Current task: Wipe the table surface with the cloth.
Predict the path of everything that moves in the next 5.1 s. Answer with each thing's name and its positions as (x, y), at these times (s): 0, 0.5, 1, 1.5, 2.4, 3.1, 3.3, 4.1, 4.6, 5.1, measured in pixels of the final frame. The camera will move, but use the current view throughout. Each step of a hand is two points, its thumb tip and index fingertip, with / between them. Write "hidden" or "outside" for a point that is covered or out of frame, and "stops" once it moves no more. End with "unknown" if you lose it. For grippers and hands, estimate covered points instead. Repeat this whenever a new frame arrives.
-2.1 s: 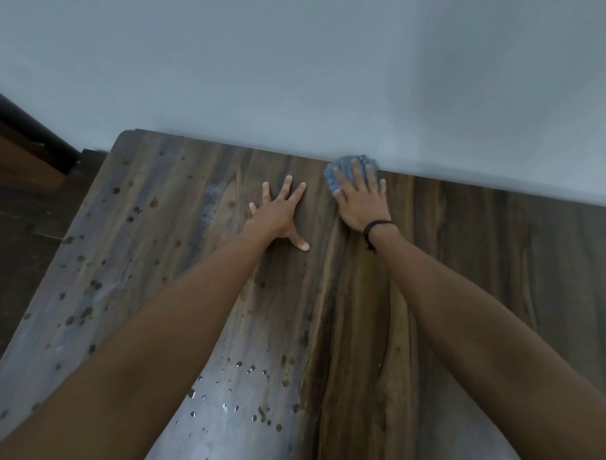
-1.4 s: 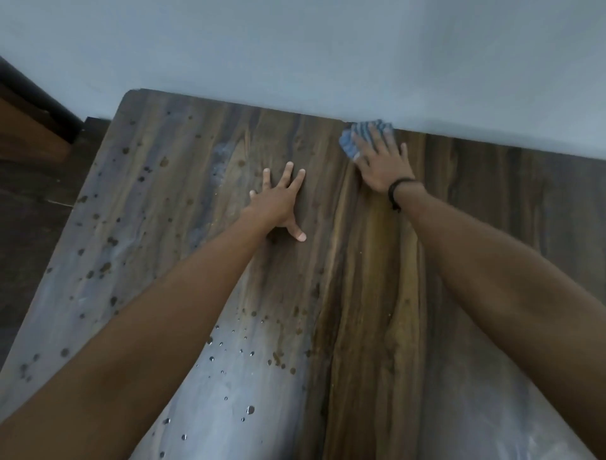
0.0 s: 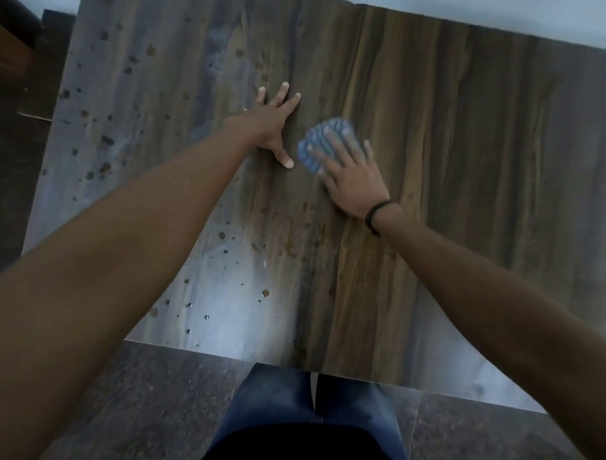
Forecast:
blue checkered cloth: (326, 144) (318, 131) (307, 200) (326, 195) (284, 319) (283, 339) (298, 312) (240, 316) (274, 238) (255, 253)
left hand: (287, 172)/(294, 97) (269, 189)/(284, 109) (266, 208)/(280, 133) (266, 233)/(271, 156) (257, 260)/(258, 192) (245, 279)/(248, 213) (245, 278)/(247, 212) (224, 270)/(233, 204) (220, 260)/(227, 191) (215, 250)/(218, 182)
right hand: (324, 171)/(316, 145) (321, 153)/(310, 129) (315, 220)/(300, 196) (315, 217)/(312, 187) (293, 343)/(274, 326) (293, 363)/(272, 347) (293, 334)/(286, 306) (250, 342)/(231, 324) (275, 258)/(266, 231) (250, 278)/(243, 249)

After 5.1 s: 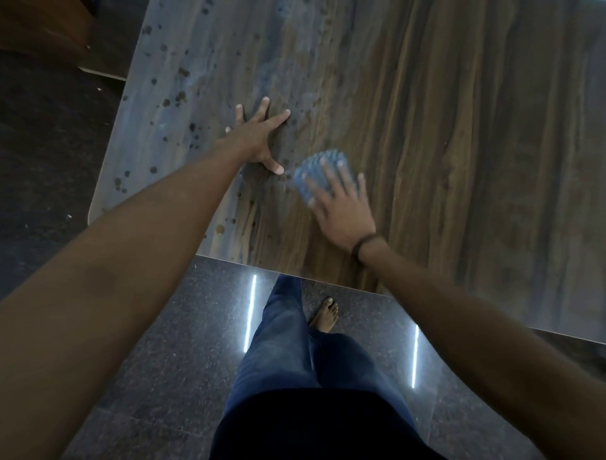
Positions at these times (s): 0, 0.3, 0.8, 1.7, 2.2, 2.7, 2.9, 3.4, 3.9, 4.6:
blue checkered cloth: (320, 175) (314, 193) (316, 186) (320, 144) (356, 70) (368, 40) (330, 86) (353, 25) outside outside
left hand: (279, 175)/(285, 114) (281, 176)/(287, 114) (281, 175)/(286, 114) (281, 143)/(287, 76) (295, 125)/(300, 62) (292, 102)/(306, 39) (292, 96)/(308, 31) (299, 69)/(308, 1) (302, 59)/outside (302, 62)/outside
right hand: (314, 200)/(308, 172) (319, 213)/(304, 191) (319, 206)/(305, 185) (323, 165)/(311, 143) (350, 90)/(347, 67) (354, 59)/(357, 36) (335, 110)/(324, 89) (352, 46)/(346, 25) outside outside

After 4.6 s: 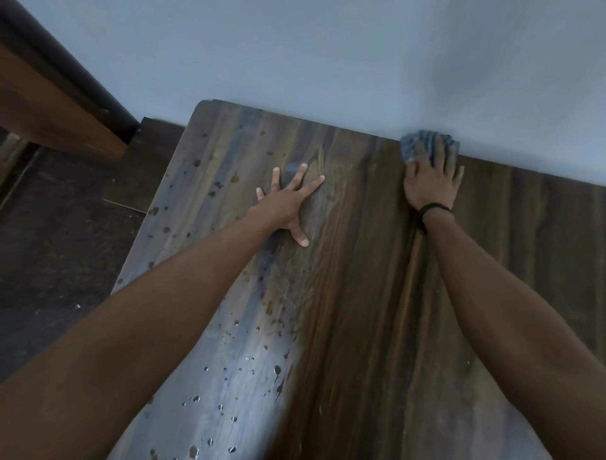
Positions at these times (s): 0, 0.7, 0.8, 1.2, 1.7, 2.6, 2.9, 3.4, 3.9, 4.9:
blue checkered cloth: (429, 151) (376, 144) (343, 161) (324, 162) (337, 158) (317, 200) (329, 216) (266, 294) (289, 314) (240, 430)
left hand: (304, 247)/(320, 178) (302, 248)/(319, 179) (302, 246)/(313, 177) (267, 231)/(269, 165) (267, 232)/(270, 165) (247, 256)/(255, 187) (241, 262)/(254, 191) (227, 310)/(239, 233) (224, 354)/(236, 273) (186, 408)/(202, 320)
right hand: (413, 162)/(420, 142) (363, 159)/(368, 137) (335, 179)/(335, 154) (323, 179)/(320, 156) (333, 174)/(331, 151) (305, 220)/(306, 195) (318, 233)/(322, 208) (274, 319)/(258, 295) (293, 338)/(282, 310) (251, 453)/(230, 427)

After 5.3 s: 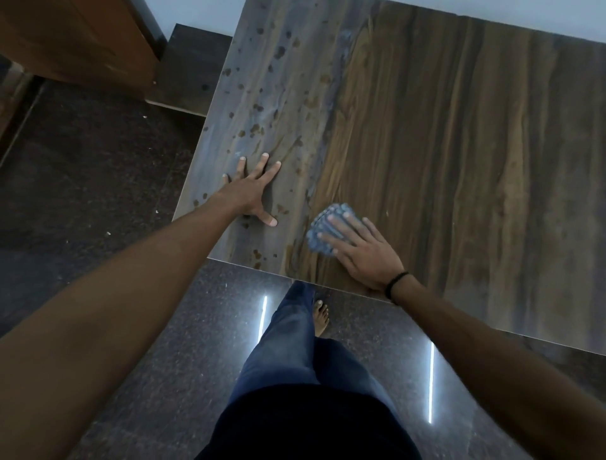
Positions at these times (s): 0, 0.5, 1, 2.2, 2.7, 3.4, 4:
blue checkered cloth: (330, 229) (294, 232) (313, 195) (298, 194) (272, 207) (299, 176) (282, 193)
left hand: (274, 227)/(277, 164) (264, 221)/(260, 159) (263, 222)/(263, 160) (241, 212)/(243, 151) stops
right hand: (338, 249)/(325, 226) (299, 254)/(284, 234) (319, 214)/(308, 191) (296, 216)/(287, 191) (278, 229)/(263, 208) (299, 197)/(290, 173) (290, 215)/(274, 201)

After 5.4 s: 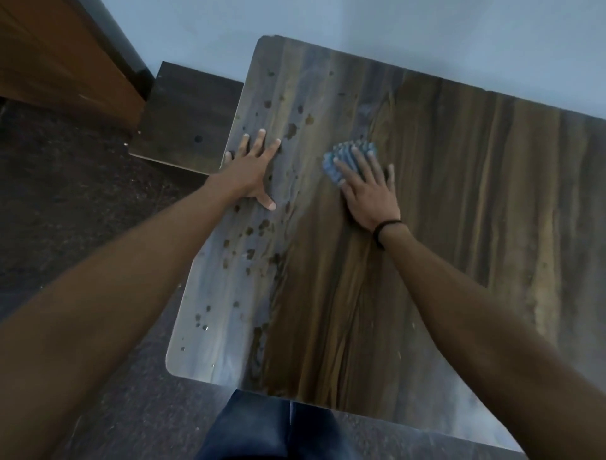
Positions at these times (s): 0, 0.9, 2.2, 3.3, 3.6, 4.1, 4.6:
blue checkered cloth: (348, 162) (367, 111) (416, 78) (325, 75) (347, 59) (334, 85) (347, 59)
left hand: (272, 212)/(275, 139) (287, 169)/(282, 99) (285, 169)/(283, 100) (286, 168)/(283, 97) (286, 169)/(284, 98) (275, 179)/(263, 107) (271, 181)/(264, 109)
right hand: (343, 183)/(338, 159) (358, 129)/(356, 106) (393, 88)/(407, 69) (316, 91)/(317, 69) (328, 76)/(334, 55) (323, 98)/(325, 80) (334, 70)/(339, 49)

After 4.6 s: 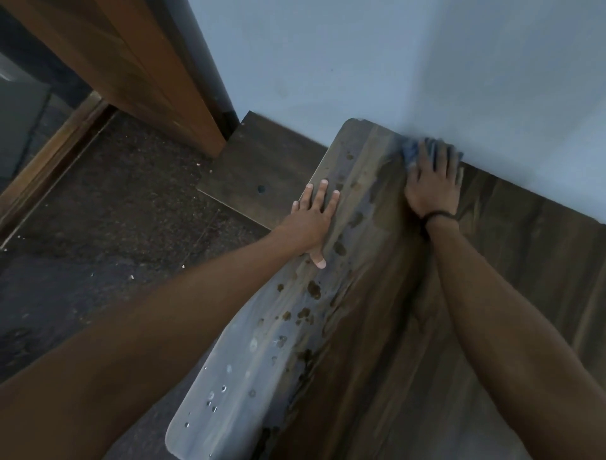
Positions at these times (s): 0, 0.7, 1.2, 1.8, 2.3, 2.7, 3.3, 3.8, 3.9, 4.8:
blue checkered cloth: (432, 157) (424, 179) (365, 227) (402, 234) (354, 265) (343, 274) (323, 323) (320, 354) (286, 368) (282, 410)
left hand: (320, 265)/(331, 190) (320, 266)/(331, 190) (320, 266)/(327, 188) (322, 267)/(332, 190) (299, 268)/(327, 191) (292, 276)/(326, 204) (237, 385)/(269, 303) (213, 425)/(242, 333) (213, 424)/(241, 334) (211, 428)/(240, 334)
right hand: (415, 166)/(425, 144) (409, 190)/(415, 167) (356, 245)/(356, 219) (389, 248)/(392, 225) (341, 284)/(343, 257) (327, 290)/(335, 263) (308, 340)/(315, 311) (299, 364)/(313, 335) (269, 387)/(276, 353) (269, 434)/(271, 398)

